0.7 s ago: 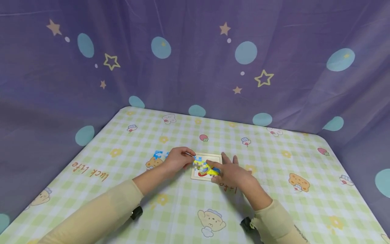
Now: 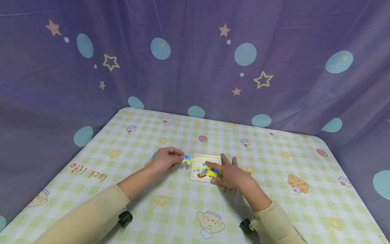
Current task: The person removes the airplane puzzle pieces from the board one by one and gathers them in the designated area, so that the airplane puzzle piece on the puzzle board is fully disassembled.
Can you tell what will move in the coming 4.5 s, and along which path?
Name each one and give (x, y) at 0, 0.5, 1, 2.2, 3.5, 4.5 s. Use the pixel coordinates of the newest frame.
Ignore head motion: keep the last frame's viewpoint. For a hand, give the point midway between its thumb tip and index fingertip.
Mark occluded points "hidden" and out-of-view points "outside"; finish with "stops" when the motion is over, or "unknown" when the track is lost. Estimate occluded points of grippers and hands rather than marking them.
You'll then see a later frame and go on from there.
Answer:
blue and yellow puzzle piece: (187, 161) (175, 161) (167, 162) (155, 166) hidden (155, 165)
left hand: (179, 157) (167, 157) (159, 158) (148, 161) (165, 158) (190, 158)

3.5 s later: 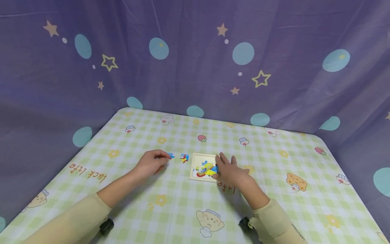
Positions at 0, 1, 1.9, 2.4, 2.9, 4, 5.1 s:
left hand: (164, 158) (189, 158) (199, 161) (201, 167) (201, 166) (201, 163) (199, 161)

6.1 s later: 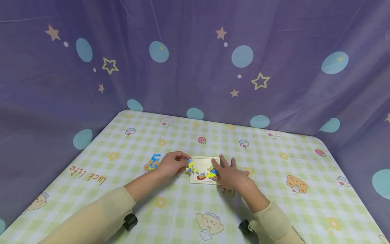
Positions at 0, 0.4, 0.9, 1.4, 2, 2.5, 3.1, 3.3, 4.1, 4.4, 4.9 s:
mostly yellow puzzle piece: (190, 167) (182, 167) (173, 170) (168, 170) stops
left hand: (185, 161) (177, 161) (168, 163) (165, 163) (163, 165) (164, 164) (167, 163) (170, 162) (190, 162) (195, 161) (204, 164)

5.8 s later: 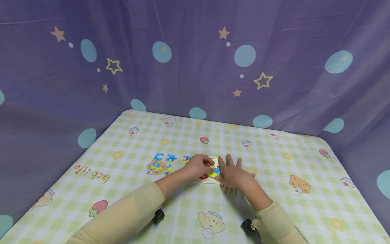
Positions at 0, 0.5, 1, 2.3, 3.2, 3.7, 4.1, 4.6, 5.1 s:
mostly blue puzzle piece: (217, 170) (217, 170) (216, 169) (213, 166) (199, 167) (192, 167) (188, 169) (185, 171) (185, 171)
left hand: (210, 168) (210, 169) (210, 167) (205, 163) (191, 165) (185, 165) (181, 166) (178, 167) (178, 167)

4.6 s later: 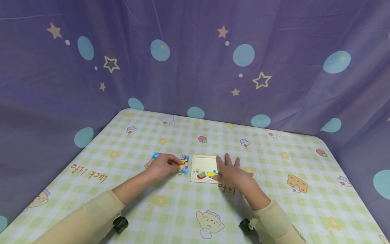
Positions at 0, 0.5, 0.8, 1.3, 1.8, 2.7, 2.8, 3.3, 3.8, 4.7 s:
left hand: (176, 167) (176, 167) (177, 166) (180, 166) (190, 167) (193, 175) (193, 175) (193, 174) stops

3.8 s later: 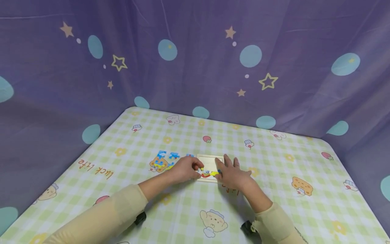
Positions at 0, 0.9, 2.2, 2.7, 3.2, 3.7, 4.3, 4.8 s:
white and red corner puzzle piece: (203, 174) (203, 172) (189, 170) (179, 170) (170, 172) (162, 174) (153, 176) (153, 177)
left hand: (198, 173) (197, 170) (185, 164) (174, 164) (166, 166) (159, 169) (151, 170) (152, 167)

